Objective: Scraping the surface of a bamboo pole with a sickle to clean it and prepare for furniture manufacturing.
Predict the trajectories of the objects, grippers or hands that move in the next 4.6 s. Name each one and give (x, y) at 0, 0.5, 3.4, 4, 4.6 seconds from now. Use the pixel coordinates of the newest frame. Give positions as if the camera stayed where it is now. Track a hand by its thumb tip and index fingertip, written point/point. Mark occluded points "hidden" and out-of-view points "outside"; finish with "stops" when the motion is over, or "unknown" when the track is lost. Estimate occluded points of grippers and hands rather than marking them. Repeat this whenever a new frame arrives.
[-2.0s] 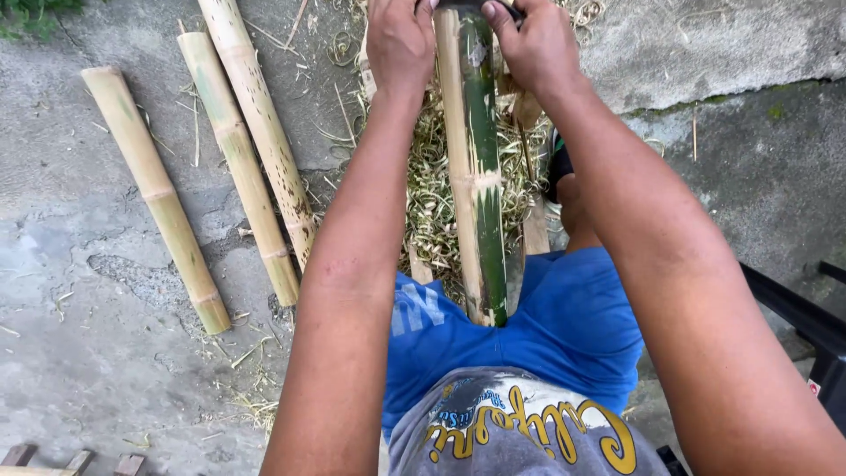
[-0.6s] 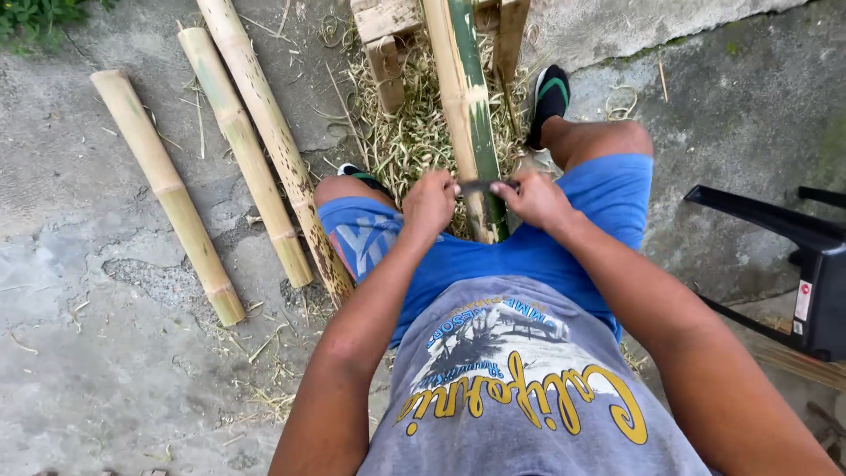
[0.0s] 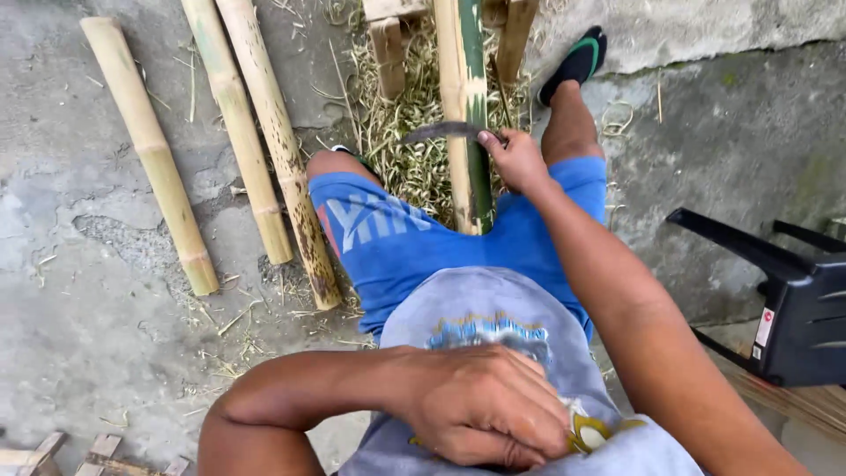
curved metal sickle: (460, 130) (446, 140) (450, 131) outside outside
left hand: (523, 468)/(522, 457) outside unknown
right hand: (479, 138)/(491, 148) (463, 139)/(475, 156) (474, 140)/(488, 157) outside outside

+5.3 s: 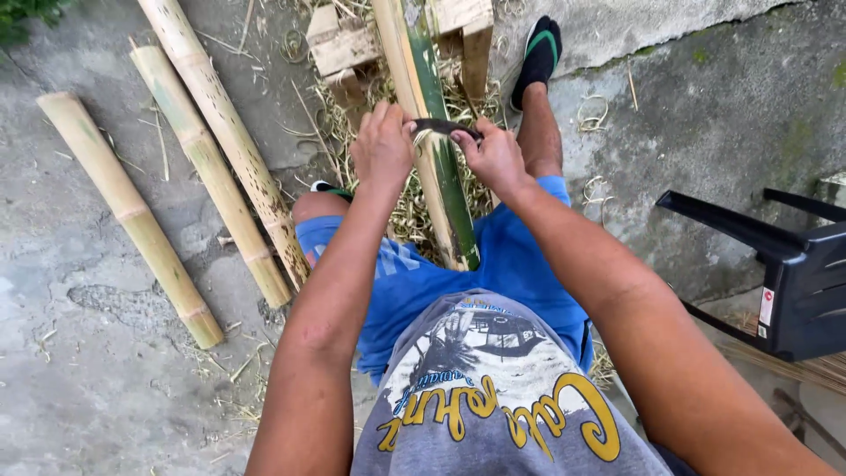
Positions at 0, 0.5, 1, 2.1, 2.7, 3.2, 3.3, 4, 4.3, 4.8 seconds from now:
curved metal sickle: (446, 127) (449, 130) (447, 138) (446, 158) (464, 217) (406, 27) outside (397, 20) (407, 67) (432, 162)
left hand: (413, 121)/(404, 123) (416, 130)/(408, 133) (414, 131)/(405, 140) (410, 161)/(405, 162) (430, 227)/(425, 230) (370, 43)/(367, 49) (358, 11)/(354, 18) (362, 32)/(356, 33) (376, 78)/(370, 80) (395, 173)/(394, 178)
right hand: (454, 130)/(476, 138) (458, 141)/(475, 144) (464, 136)/(484, 146) (456, 161)/(483, 160) (470, 218)/(496, 215) (419, 37)/(447, 53) (407, 7)/(438, 26) (407, 30)/(440, 39) (419, 77)/(449, 80) (442, 167)/(469, 168)

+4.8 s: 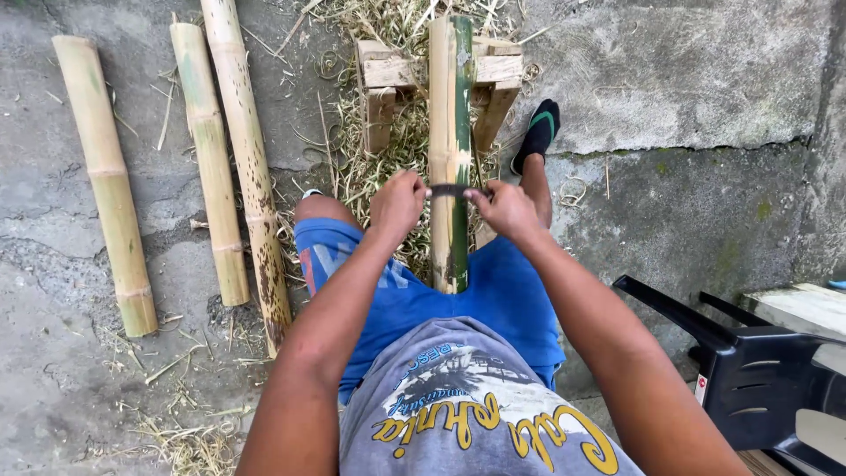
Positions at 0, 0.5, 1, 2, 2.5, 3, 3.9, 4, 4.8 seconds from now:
curved metal sickle: (457, 190) (468, 49) (463, 80) (471, 184) (473, 28) (475, 96) (470, 262) (469, 269) (465, 39)
long thin bamboo shaving: hidden hidden hidden hidden hidden hidden (446, 283) (477, 304) (476, 64)
left hand: (422, 192)/(420, 197) (436, 50)/(429, 48) (436, 77)/(427, 73) (442, 182)/(435, 185) (449, 16)/(437, 12) (446, 88)/(435, 88) (435, 261)/(431, 267) (435, 271)/(432, 275) (434, 36)/(424, 39)
right hand: (467, 196)/(486, 204) (479, 61)/(495, 79) (476, 87)/(496, 103) (484, 188)/(496, 200) (484, 39)/(492, 61) (482, 102)/(495, 116) (479, 260)/(491, 261) (480, 265)/(489, 261) (475, 53)/(490, 68)

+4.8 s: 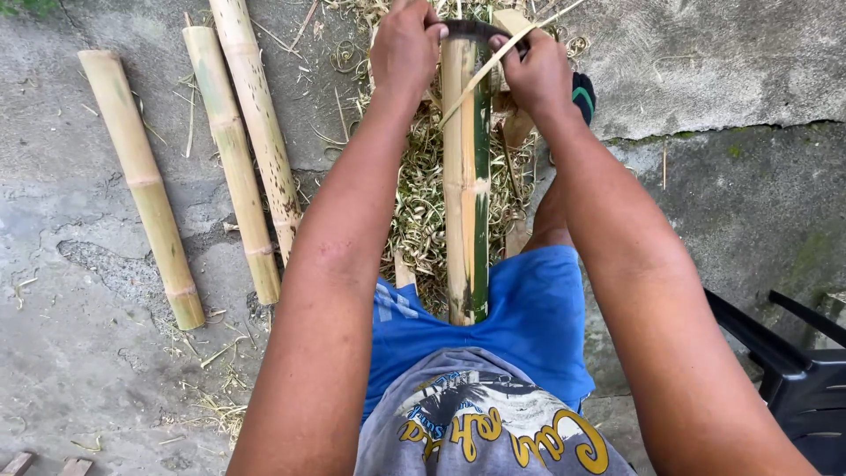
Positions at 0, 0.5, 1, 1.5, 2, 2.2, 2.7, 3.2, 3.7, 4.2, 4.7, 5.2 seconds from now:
curved metal sickle: (481, 30) (490, 42) (478, 194) (496, 119) (494, 30) (497, 74) (491, 140) (492, 208) (475, 261) (477, 213) (482, 274) (477, 221)
long thin bamboo shaving: (497, 57) (497, 75) (505, 194) (497, 150) (489, 80) (497, 104) (502, 146) (498, 201) (490, 251) (498, 200) (493, 260) (496, 207)
left hand: (444, 32)/(432, 36) (453, 30)/(442, 31) (439, 193)/(433, 198) (467, 115)/(453, 117) (461, 9)/(447, 10) (468, 58)/(451, 59) (464, 137)/(449, 137) (459, 196)/(447, 203) (446, 265)/(441, 267) (447, 213)/(437, 218) (452, 278)/(450, 281) (443, 220)/(439, 220)
right hand: (494, 46)/(514, 59) (505, 48)/(513, 63) (495, 199)/(508, 202) (506, 127)/(515, 143) (504, 44)/(508, 63) (506, 85)/(512, 97) (503, 150)/(509, 149) (499, 213)/(501, 213) (494, 259)/(500, 248) (489, 218)/(511, 213) (498, 273)/(516, 258) (490, 229)/(514, 225)

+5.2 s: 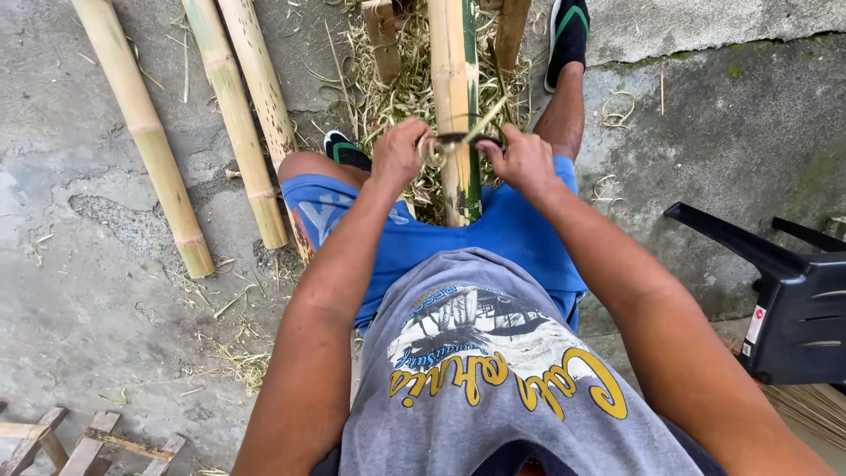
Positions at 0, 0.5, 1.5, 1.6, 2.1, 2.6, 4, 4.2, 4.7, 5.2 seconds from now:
curved metal sickle: (465, 138) (474, 166) (483, 151) (529, 89) (577, 4) outside (476, 10) (481, 64) (494, 205) outside
partly scraped green bamboo pole: (455, 77) (455, 77) (455, 77) (455, 77) (459, 59) (452, 82) (472, 71) stops
long thin bamboo shaving: (484, 122) (482, 161) (427, 185) (363, 137) hidden hidden hidden hidden hidden hidden
left hand: (430, 139)/(427, 140) (445, 177)/(441, 178) (427, 166)/(427, 167) (364, 117)/(380, 114) (501, 132)/(434, 99) (474, 142)/(440, 109) (433, 12)/(429, 23) (441, 67)/(438, 74) (458, 202)/(457, 204) outside/(434, 3)
right hand: (478, 143)/(504, 141) (491, 169)/(510, 160) (507, 161)/(511, 167) (546, 119)/(532, 144) (592, 45)/(556, 74) outside (491, 18)/(515, 34) (496, 72)/(518, 81) (511, 202)/(533, 204) (500, 1)/(517, 22)

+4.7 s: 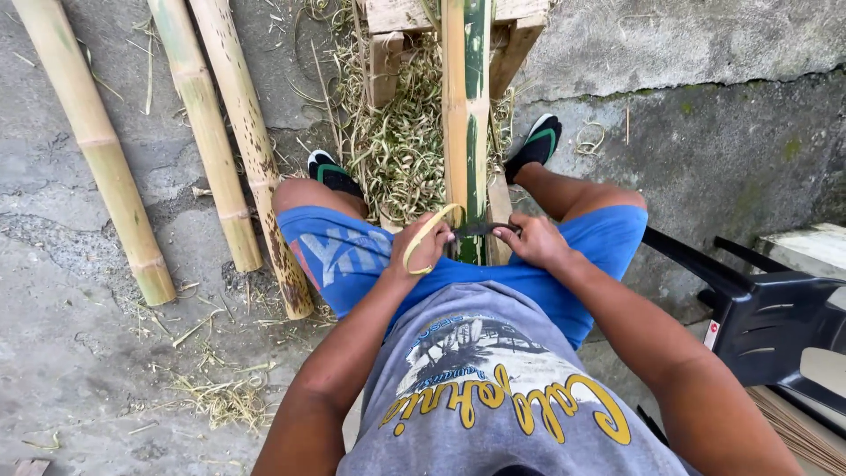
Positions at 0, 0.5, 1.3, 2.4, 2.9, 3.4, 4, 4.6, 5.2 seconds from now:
curved metal sickle: (481, 229) (474, 34) (470, 72) (476, 85) (478, 95) (480, 105) (478, 180) outside (485, 85)
left hand: (447, 225)/(446, 227) (438, 30)/(432, 37) (434, 70)/(428, 79) (432, 83)/(431, 83) outside (438, 99)/(434, 108) (432, 190)/(438, 188) outside (444, 77)/(438, 90)
right hand: (496, 226)/(515, 229) (495, 42)/(507, 62) (488, 79)/(502, 94) (493, 93)/(506, 100) outside (492, 113)/(508, 125) (491, 183)/(508, 182) outside (497, 95)/(513, 108)

